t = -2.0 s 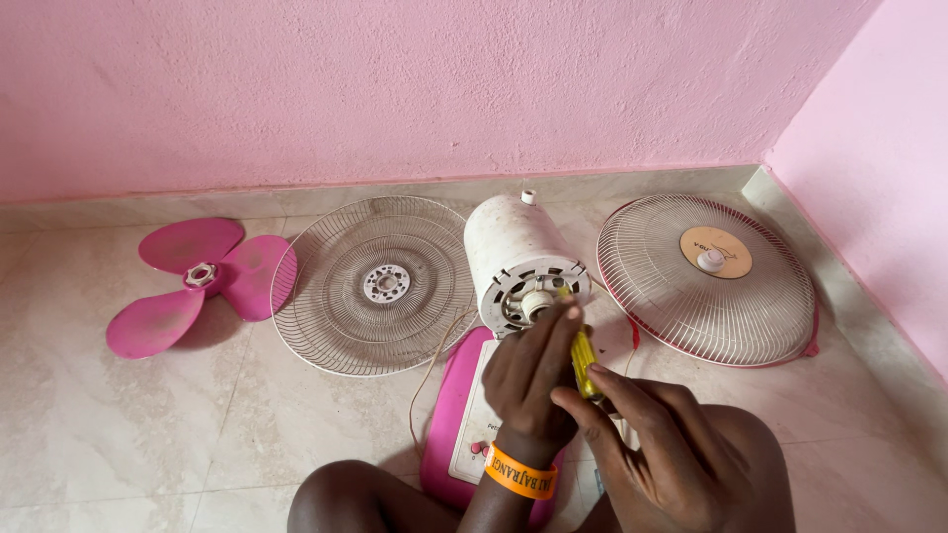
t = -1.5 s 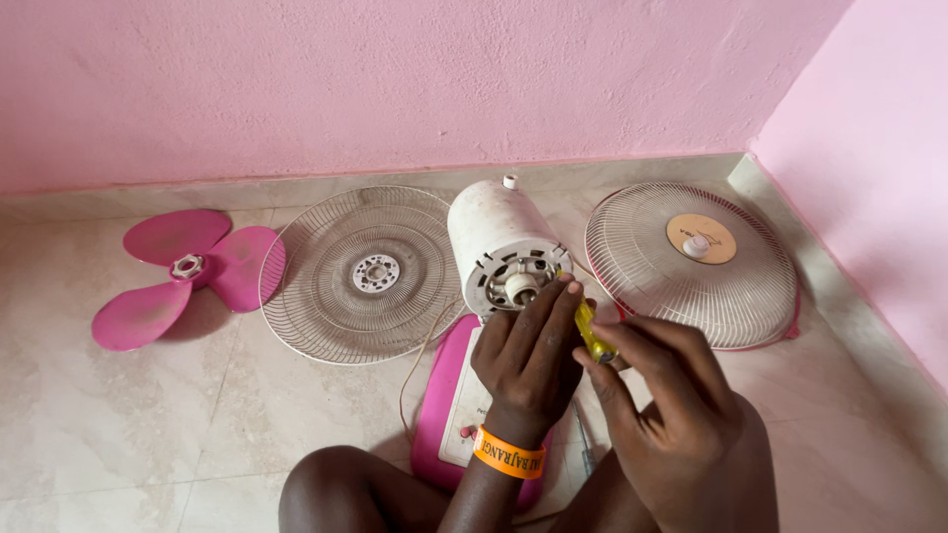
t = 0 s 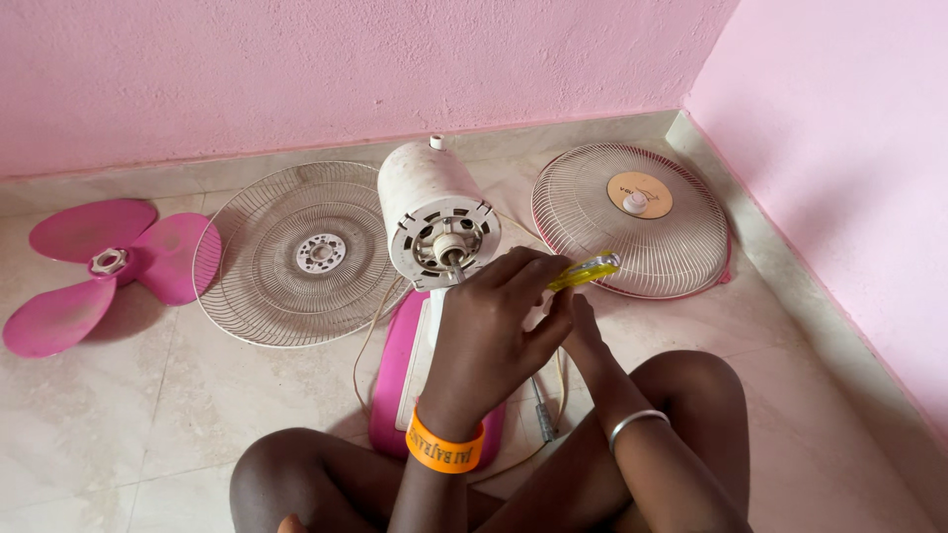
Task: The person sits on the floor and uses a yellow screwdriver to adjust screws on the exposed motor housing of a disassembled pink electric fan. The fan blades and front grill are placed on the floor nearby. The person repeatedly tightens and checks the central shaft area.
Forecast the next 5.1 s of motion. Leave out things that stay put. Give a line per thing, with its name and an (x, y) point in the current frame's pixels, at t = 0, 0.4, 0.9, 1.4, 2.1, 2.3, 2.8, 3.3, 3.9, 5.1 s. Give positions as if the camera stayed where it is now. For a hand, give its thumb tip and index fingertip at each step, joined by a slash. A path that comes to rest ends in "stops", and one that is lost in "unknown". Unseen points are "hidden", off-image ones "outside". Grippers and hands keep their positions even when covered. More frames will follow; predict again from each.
yellow screwdriver: (575, 275) (452, 265) (335, 236) (357, 276) (375, 292) (382, 292) (382, 284) (377, 294) (366, 290) (396, 290)
small metal screw: hidden hidden hidden hidden (509, 299) (478, 299) (435, 301) (437, 276) hidden hidden
left hand: (566, 305)/(566, 268) (468, 289)/(474, 266) (339, 242)/(347, 229) (358, 277)/(365, 266) (416, 272)/(396, 242) (416, 269)/(399, 243) (416, 261)/(413, 244) (413, 263)/(408, 248) (404, 259)/(391, 242) (445, 276)/(414, 237)
right hand: (542, 299)/(550, 294) (546, 319)/(545, 313) (546, 319)/(546, 317) (526, 296)/(530, 294) (518, 305)/(516, 294) (487, 309)/(489, 292) (438, 316)/(444, 302) (443, 289)/(446, 274) (430, 253)/(437, 244) (422, 254)/(417, 241)

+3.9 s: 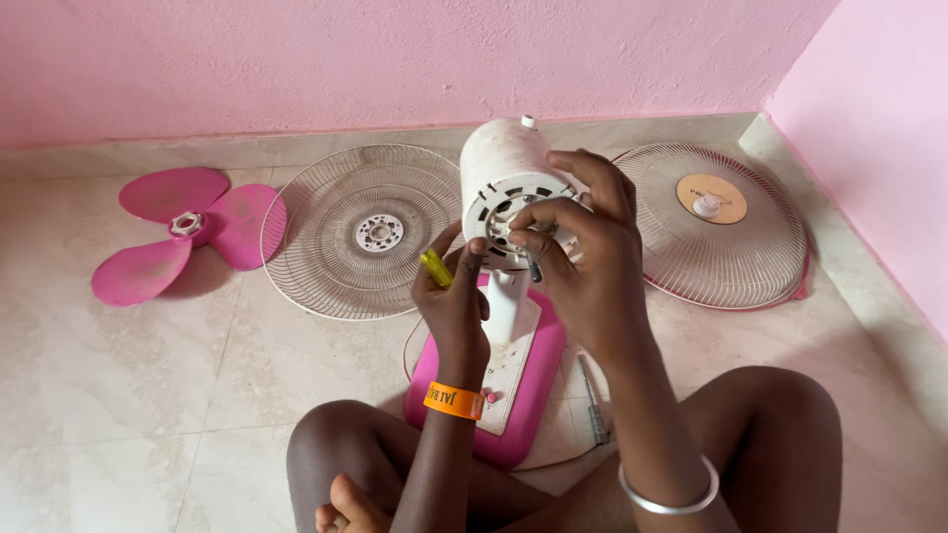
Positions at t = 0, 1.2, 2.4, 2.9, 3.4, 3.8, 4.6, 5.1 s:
yellow screwdriver: (437, 269) (464, 272) (461, 276) (396, 267) (441, 308) (458, 314) (466, 314) (469, 315)
fan body with white motor housing and pink base: (512, 221) (447, 241) (439, 241) (434, 229) (444, 167) (440, 147) (425, 159) (428, 172)
left hand: (478, 241)/(462, 225) (515, 261)/(485, 221) (509, 265)/(488, 230) (394, 275)/(406, 239) (457, 307)/(426, 293) (472, 309)/(444, 296) (483, 311)/(452, 295) (487, 309)/(451, 299)
right hand: (513, 234)/(521, 225) (499, 236)/(496, 222) (496, 239)/(498, 158) (490, 238)/(498, 159) (485, 236)/(495, 167) (486, 229)/(498, 165) (481, 233)/(492, 168) (498, 217)/(495, 164)

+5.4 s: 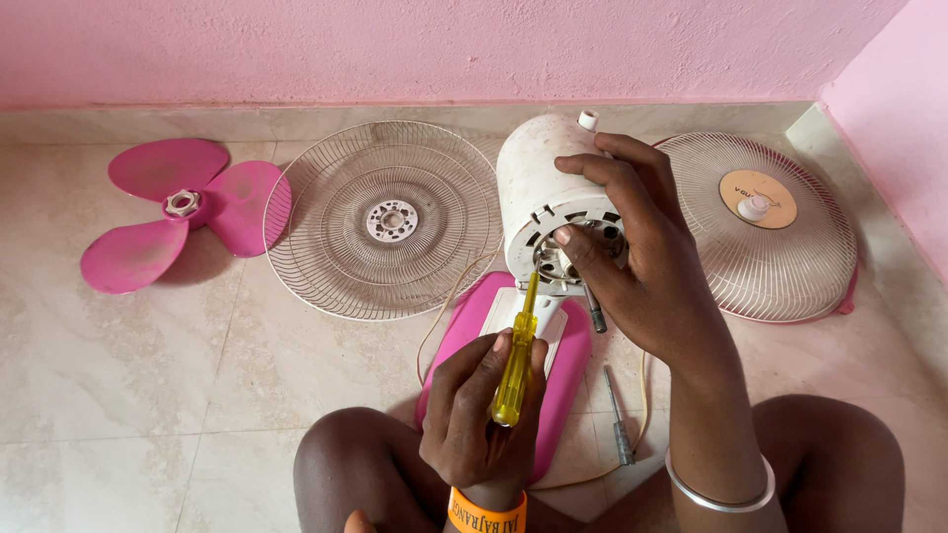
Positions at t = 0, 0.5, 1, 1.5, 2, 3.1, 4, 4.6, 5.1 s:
yellow screwdriver: (518, 352) (526, 350) (542, 352) (532, 329) (549, 329) (543, 329) (551, 326) (542, 328) (532, 328)
fan body with white motor housing and pink base: (555, 234) (557, 233) (567, 231) (578, 225) stops
left hand: (541, 340)/(500, 333) (549, 338)/(509, 332) (550, 345)/(528, 325) (534, 344)/(511, 335) (566, 369)/(562, 368) (557, 379)/(553, 365) (558, 376)/(566, 377) (568, 386)/(550, 369) (538, 382)/(536, 369)
right hand: (556, 232)/(561, 170) (556, 230)/(564, 171) (563, 235)/(574, 165) (573, 230)/(585, 163) stops

